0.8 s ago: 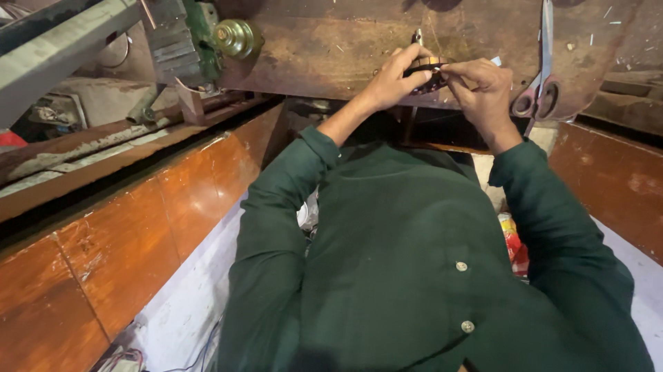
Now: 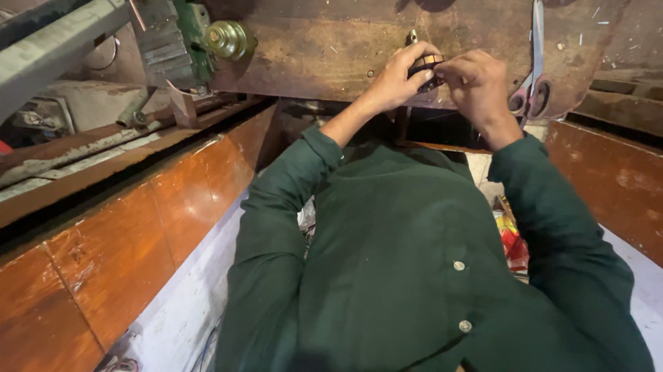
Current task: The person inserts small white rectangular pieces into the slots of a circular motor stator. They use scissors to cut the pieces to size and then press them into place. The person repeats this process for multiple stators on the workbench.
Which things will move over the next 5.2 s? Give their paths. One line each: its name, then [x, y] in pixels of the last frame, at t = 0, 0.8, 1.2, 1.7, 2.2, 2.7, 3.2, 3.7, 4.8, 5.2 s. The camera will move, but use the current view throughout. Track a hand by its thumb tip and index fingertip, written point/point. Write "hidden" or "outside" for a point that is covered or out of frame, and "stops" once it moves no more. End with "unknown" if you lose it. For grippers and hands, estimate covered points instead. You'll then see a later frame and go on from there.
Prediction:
black circular stator with copper windings and metal shaft: [427, 71] [431, 98] [431, 95] [438, 79] [439, 82] [427, 77] [426, 72] [432, 76] [439, 97] [436, 101]
left hand: [428, 73]/[433, 58] [426, 110]/[425, 88] [428, 107]/[426, 87] [432, 85]/[441, 60] [437, 87]/[441, 62] [431, 78]/[438, 61] [428, 78]/[437, 59] [435, 79]/[436, 62] [433, 107]/[439, 83] [431, 117]/[429, 96]
right hand: [442, 70]/[437, 68] [445, 105]/[444, 86] [443, 104]/[445, 84] [479, 75]/[488, 60] [481, 86]/[482, 77] [450, 82]/[448, 77] [454, 82]/[453, 76] [453, 77]/[455, 67] [452, 102]/[457, 78] [450, 112]/[450, 94]

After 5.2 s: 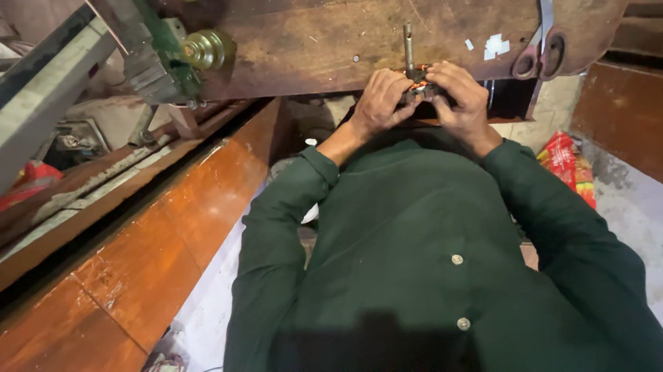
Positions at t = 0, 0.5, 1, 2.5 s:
left hand: [417, 102]/[410, 81] [418, 99]/[416, 75] [421, 83]/[426, 61] [442, 73]/[439, 66]
right hand: [436, 95]/[432, 77] [436, 91]/[434, 73] [431, 79]/[429, 57] [455, 84]/[471, 58]

